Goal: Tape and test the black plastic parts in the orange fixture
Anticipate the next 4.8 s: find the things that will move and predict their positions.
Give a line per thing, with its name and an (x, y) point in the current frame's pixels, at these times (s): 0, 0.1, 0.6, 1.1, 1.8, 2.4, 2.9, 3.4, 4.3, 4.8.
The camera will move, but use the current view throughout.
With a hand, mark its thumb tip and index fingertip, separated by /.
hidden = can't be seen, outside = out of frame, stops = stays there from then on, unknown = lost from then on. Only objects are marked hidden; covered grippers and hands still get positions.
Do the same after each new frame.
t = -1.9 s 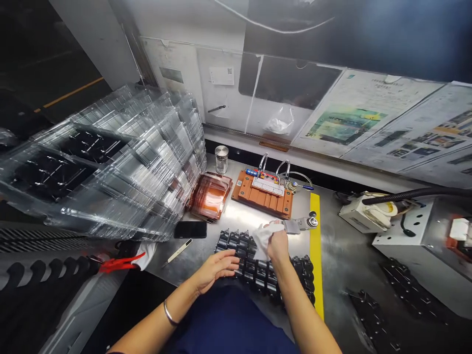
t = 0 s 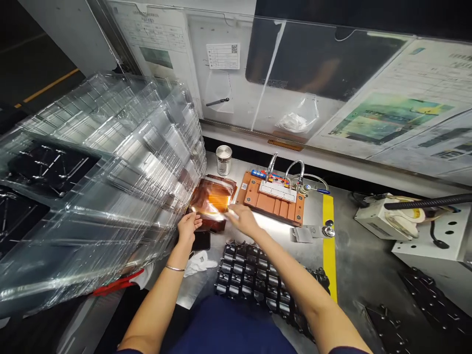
amber tape strip: (216, 200) (210, 203) (217, 200) (217, 201) (234, 214) (251, 224) (270, 225) (285, 233) (284, 192) (285, 192)
blue-handled valve lever: (324, 191) (324, 191) (322, 193) (322, 196) (321, 200) stops
left hand: (196, 211)/(196, 214) (197, 213)/(195, 214) (197, 210)/(195, 214) (201, 211)/(199, 213) (238, 233)/(243, 230) (251, 246)/(255, 252) (204, 210)/(204, 214) (228, 219)/(222, 210) (264, 191)/(259, 195) (263, 189)/(258, 192)
right hand: (228, 213)/(227, 208) (266, 199)/(264, 199) (318, 191)/(322, 194) (316, 197)/(319, 199) (239, 232)/(236, 224) (255, 246)/(248, 249) (294, 228)/(294, 230) (290, 244)/(281, 244) (295, 205)/(296, 210) (295, 206)/(296, 208)

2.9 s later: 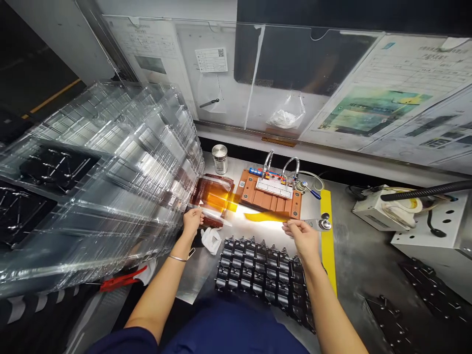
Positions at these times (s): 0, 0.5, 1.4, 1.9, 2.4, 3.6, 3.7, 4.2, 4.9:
amber tape strip: (263, 217) (276, 223) (278, 186) (279, 186) (279, 187) (276, 187) (276, 187) (276, 187) hidden
long black plastic part: hidden hidden hidden hidden hidden (279, 215) (277, 203) (277, 197) (274, 193)
left hand: (202, 207)/(202, 211) (225, 215)/(219, 207) (260, 187)/(255, 191) (259, 185)/(254, 188) (258, 186)/(254, 188) (266, 219)/(268, 212) (273, 217)/(277, 211) (269, 208)/(274, 205) (264, 199)/(271, 196)
right hand: (287, 220)/(288, 222) (283, 235)/(275, 235) (290, 200)/(292, 204) (290, 200)/(292, 202) (291, 200)/(291, 202) (291, 229)/(287, 218) (279, 214)/(275, 206) (286, 211)/(287, 202) (319, 199)/(321, 198)

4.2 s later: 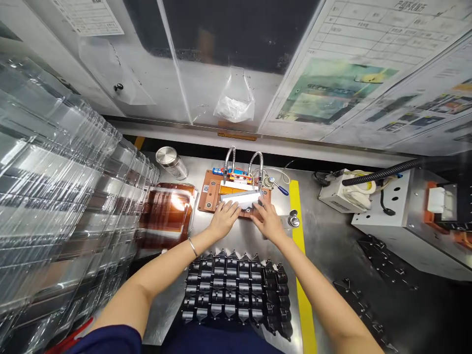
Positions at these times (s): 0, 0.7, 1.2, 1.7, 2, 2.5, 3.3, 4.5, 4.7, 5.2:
long black plastic part: (242, 200) (240, 195) (240, 195) (242, 195) (240, 193) (240, 192) (240, 191) outside outside outside
blue-handled valve lever: (283, 191) (284, 191) (282, 174) (286, 184) stops
left hand: (234, 215)/(240, 209) (230, 204)/(237, 198) (230, 204)/(237, 197) (235, 203)/(235, 197) (175, 184)/(163, 174) (150, 202)/(151, 206) (222, 195)/(217, 191) unknown
right hand: (253, 215)/(253, 204) (286, 195)/(288, 192) (288, 174)/(284, 170) (268, 191)/(273, 183) (256, 196)/(260, 189) unknown

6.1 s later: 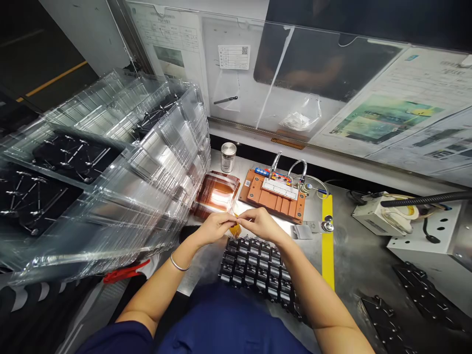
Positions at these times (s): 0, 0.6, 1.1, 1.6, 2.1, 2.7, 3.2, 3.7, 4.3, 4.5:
amber tape strip: (235, 229) (304, 229) (292, 235) (298, 227) (295, 229) (302, 220) (283, 218) (280, 225) (287, 203) (285, 205)
left hand: (235, 223)/(240, 225) (202, 202)/(202, 197) (235, 195)/(233, 190) (325, 194)/(327, 195) (315, 213)/(307, 220) (255, 186)/(248, 191) (255, 188)/(249, 193) (256, 187)/(250, 193) (255, 194)/(250, 195) (253, 191)/(249, 191)
right hand: (237, 221)/(234, 224) (310, 235)/(308, 236) (309, 244)/(303, 245) (310, 247)/(305, 248) (313, 228)/(307, 229) (290, 215)/(291, 218) (294, 212)/(294, 214) (294, 224)/(294, 226) (304, 207)/(303, 209) (300, 211)/(300, 214)

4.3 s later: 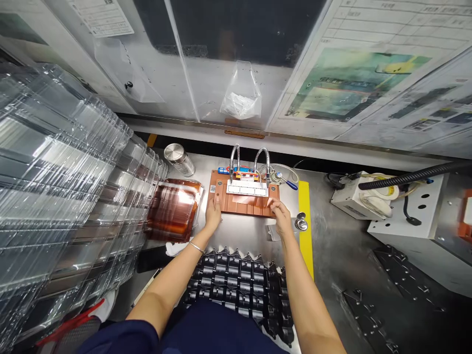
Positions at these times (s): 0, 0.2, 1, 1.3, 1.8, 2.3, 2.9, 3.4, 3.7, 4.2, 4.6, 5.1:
amber tape strip: (254, 204) (252, 206) (245, 212) (253, 213) (253, 232) (254, 218) (247, 230) (246, 192) stops
left hand: (218, 199)/(216, 198) (215, 195)/(214, 194) (219, 200)/(215, 195) (228, 205)/(237, 210) (226, 206)/(218, 195) (216, 195)/(215, 201) (237, 212)/(243, 230) (232, 190)/(225, 195) (230, 189)/(222, 192) stops
right hand: (272, 207)/(271, 209) (268, 212)/(268, 216) (261, 225)/(260, 227) (265, 220)/(267, 222) (259, 236)/(263, 237) (258, 220)/(260, 221) (256, 230)/(258, 232) (264, 199)/(267, 201) stops

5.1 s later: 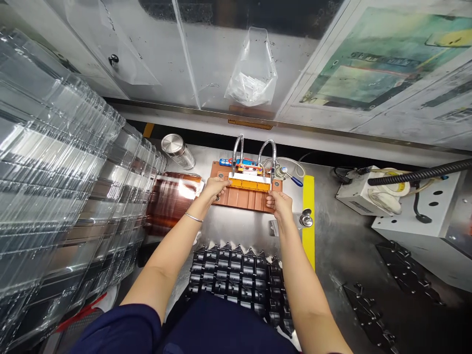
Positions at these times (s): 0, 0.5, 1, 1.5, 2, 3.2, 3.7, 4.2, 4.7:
long black plastic part: (288, 302) (288, 302) (307, 278) (246, 199) (248, 189) (249, 186) (239, 262) hidden hidden
blue-handled valve lever: (297, 181) (297, 181) (297, 181) (297, 181) (299, 169) (300, 175) stops
left hand: (232, 182)/(224, 184) (229, 184)/(225, 184) (226, 212)/(225, 208) (240, 201)/(243, 197) (239, 196)/(247, 189) (236, 188)/(229, 179) (209, 267)/(220, 264) unknown
right hand: (267, 191)/(272, 194) (285, 234)/(288, 230) (299, 277)/(304, 266) (251, 208)/(247, 202) (300, 173)/(297, 170) (274, 190)/(276, 182) (252, 264)/(248, 256) (223, 298)/(222, 271) (176, 241)/(174, 223)

